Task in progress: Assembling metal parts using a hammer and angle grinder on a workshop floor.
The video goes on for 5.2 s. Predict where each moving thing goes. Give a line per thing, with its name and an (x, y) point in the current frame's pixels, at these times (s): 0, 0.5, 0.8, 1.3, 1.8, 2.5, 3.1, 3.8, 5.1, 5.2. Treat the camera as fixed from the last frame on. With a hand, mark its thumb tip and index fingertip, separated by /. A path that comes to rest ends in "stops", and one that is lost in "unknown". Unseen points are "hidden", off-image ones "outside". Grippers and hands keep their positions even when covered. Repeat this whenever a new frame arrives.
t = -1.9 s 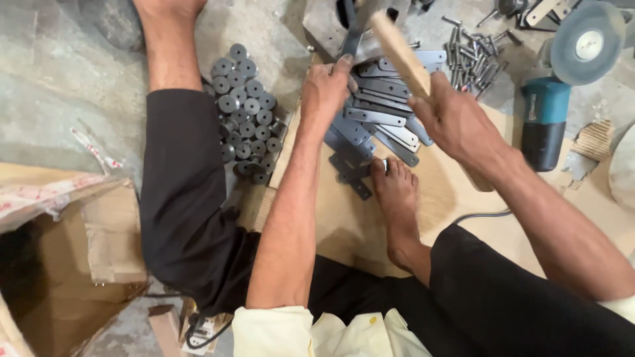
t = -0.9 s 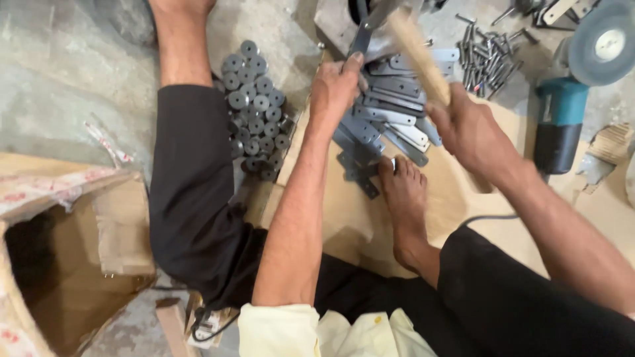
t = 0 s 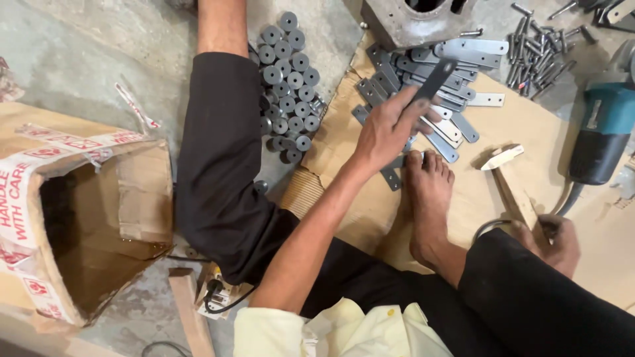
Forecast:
wooden-handled hammer: (518, 196) (522, 163) (522, 163) (522, 163) (522, 163) (522, 163) (522, 163) (536, 208) (570, 76) (595, 74)
flat metal strip with pin: (429, 87) (295, 48) (291, 57) (391, 122) (392, 136) (404, 136) (407, 129) (444, 10) (435, 14) (437, 13)
round metal roller: hidden hidden hidden (408, 128) (429, 106) (426, 113) (427, 107) outside outside outside
left hand: (423, 97)/(435, 97) (301, 71)/(283, 56) (295, 77)/(285, 67) (414, 137)/(406, 126) (381, 119)/(394, 150) (396, 122)/(405, 149) (397, 121)/(408, 146) (453, 18)/outside (437, 6)/outside (438, 4)/outside
right hand: (522, 221)/(540, 222) (444, 129)/(442, 115) (423, 145)/(418, 131) (425, 132)/(417, 121) (446, 111)/(440, 93) (436, 121)/(437, 102) (433, 116)/(434, 96) (501, 159)/(531, 134) (526, 111)/(570, 72) (523, 103)/(575, 45)

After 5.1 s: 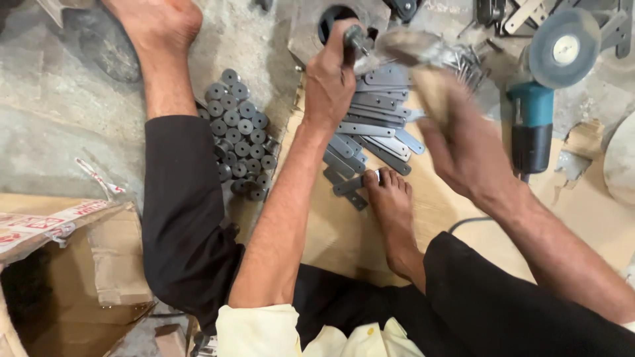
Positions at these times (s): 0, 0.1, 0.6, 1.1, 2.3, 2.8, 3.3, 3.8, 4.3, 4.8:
wooden-handled hammer: (437, 99) (456, 93) (451, 113) (460, 186) (459, 200) stops
flat metal strip with pin: (348, 55) (349, 54) (350, 60) (363, 110) (335, 80) stops
round metal roller: (358, 41) (358, 40) (360, 50) (378, 110) (344, 58) stops
flat metal strip with holes: (366, 130) (366, 130) (366, 130) (366, 130) (366, 130) (366, 130) (352, 135) (362, 140) (380, 132) (384, 132)
left hand: (349, 47)/(358, 29) (348, 46)/(358, 26) (349, 54)/(357, 29) (363, 117)/(358, 96) (330, 92)/(346, 95) (329, 89)/(340, 107) stops
right hand: (439, 122)/(461, 85) (436, 115)/(460, 63) (442, 133)/(461, 97) (447, 184)/(462, 163) (395, 126)/(394, 117) (368, 148)/(365, 128) (372, 145)/(368, 128) (386, 139)/(385, 135) (409, 111)/(401, 109) (407, 112)/(392, 114)

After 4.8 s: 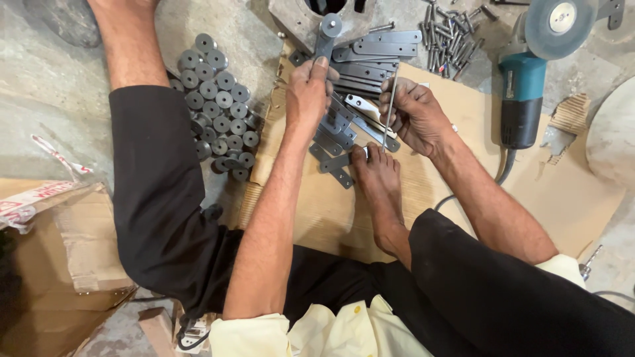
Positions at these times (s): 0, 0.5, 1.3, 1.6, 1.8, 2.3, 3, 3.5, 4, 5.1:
wooden-handled hammer: (456, 184) (456, 184) (456, 184) (456, 184) (456, 184) (456, 184) (444, 141) (394, 66) (394, 66) (423, 188)
flat metal strip with pin: (323, 50) (321, 51) (324, 54) (321, 52) (321, 53) (318, 54) (315, 55) (314, 54) (311, 53) (303, 67)
round metal roller: (331, 26) (330, 25) (334, 31) (329, 29) hidden hidden hidden hidden hidden (315, 29)
flat metal strip with holes: (390, 107) (349, 75) (345, 51) (324, 56) (316, 58) (314, 46) (308, 46) (301, 45) (294, 47) (302, 51)
left hand: (321, 59)/(334, 78) (321, 58)/(332, 77) (322, 60)/(333, 76) (322, 59)/(332, 63) (317, 59)/(325, 63) (332, 66)/(333, 86) (333, 68)/(330, 94) (328, 68)/(329, 91) (323, 70)/(328, 84) (281, 58)/(286, 78)
right hand: (402, 87)/(386, 89) (358, 61)/(355, 66) (345, 37)/(354, 40) (331, 37)/(336, 52) (331, 39)/(337, 56) (338, 40)/(342, 58) (442, 140)/(446, 128) (383, 65)/(391, 25) (386, 74)/(396, 37) (542, 102)/(503, 111)

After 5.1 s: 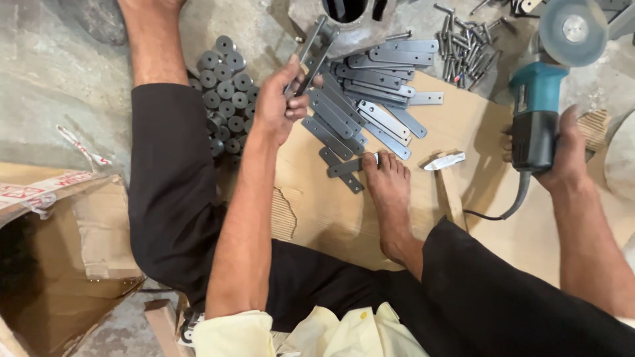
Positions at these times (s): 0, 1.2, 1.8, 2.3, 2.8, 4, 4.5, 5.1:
teal angle grinder: (542, 91) (462, 139) (463, 79) (431, 72) (431, 74) (433, 70) (426, 82) (432, 76)
flat metal strip with pin: (314, 69) (318, 55) stops
flat metal strip with holes: (306, 55) (327, 56) (327, 60) stops
left hand: (292, 60)/(296, 79) (310, 74)/(317, 83) (305, 76)/(310, 77) (309, 75)/(312, 74) (310, 74)/(314, 76) stops
right hand: (557, 111)/(517, 119) (484, 147)/(447, 136) (446, 112)/(498, 81) (413, 107)/(463, 76) (415, 107)/(463, 72) (411, 104)/(458, 66) (410, 115)/(454, 74) (419, 109)/(463, 80)

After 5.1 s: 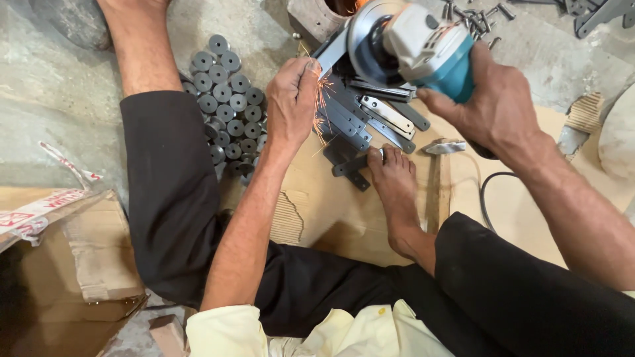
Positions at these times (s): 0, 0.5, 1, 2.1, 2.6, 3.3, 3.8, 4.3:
wooden-handled hammer: (443, 183) (443, 183) (443, 183) (443, 183) (443, 183) (443, 183) (453, 175) (452, 99)
teal angle grinder: (443, 61) (432, 64) (443, 55) (507, 79) (561, 111) (584, 90) (574, 81) (574, 81)
flat metal strip with pin: (324, 50) (319, 51) (323, 48) (329, 46) (330, 50) (340, 53) (330, 52) (328, 55)
flat metal strip with holes: (332, 54) (327, 55) (330, 53) (337, 47) (324, 42) (335, 50) stops
left hand: (312, 64)/(316, 72) (312, 64)/(315, 68) (312, 62)/(316, 69) (314, 63)/(319, 72) (304, 56)/(322, 72) (319, 66)/(326, 85) (322, 70)/(323, 86) (325, 71)/(318, 86)
right hand: (428, 96)/(471, 64) (416, 100)/(458, 60) (421, 93)/(463, 48) (488, 84)/(501, 71) (575, 115)/(528, 117) (518, 127)/(543, 117) (448, 188)/(454, 178) (449, 128)/(457, 109)

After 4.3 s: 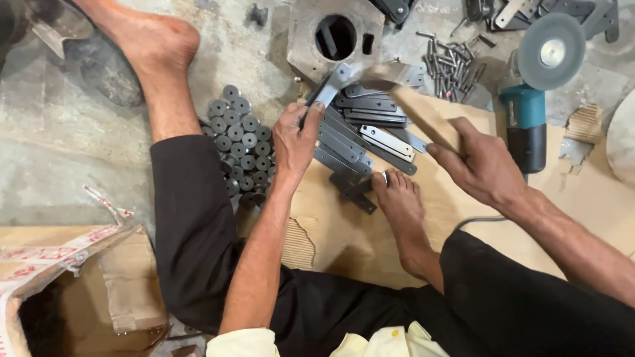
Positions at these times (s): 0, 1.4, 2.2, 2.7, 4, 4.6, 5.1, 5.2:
wooden-handled hammer: (432, 121) (497, 69) (487, 65) (409, 96) (416, 106) (469, 173) (478, 146) (478, 146)
flat metal strip with pin: (319, 91) (322, 89) (325, 83) (321, 84) (322, 86) (360, 101) (398, 136) (397, 136)
round metal roller: hidden hidden hidden hidden hidden (366, 76) (406, 110) (404, 111)
flat metal strip with holes: (326, 91) (328, 87) (332, 82) (328, 83) (329, 85) (349, 99) (384, 132) (382, 131)
left hand: (318, 105)/(314, 119) (316, 99)/(320, 114) (318, 100)/(317, 114) (314, 101)/(318, 114) (317, 103)/(317, 115) (329, 116)/(342, 144) (380, 157)/(383, 163) (386, 157)/(385, 155)
right hand: (436, 147)/(443, 128) (450, 109)/(455, 102) (444, 101)/(458, 104) (421, 125)/(429, 117) (412, 127)/(430, 118) (473, 186)/(492, 175) (408, 122)/(408, 102) (417, 116)/(411, 119)

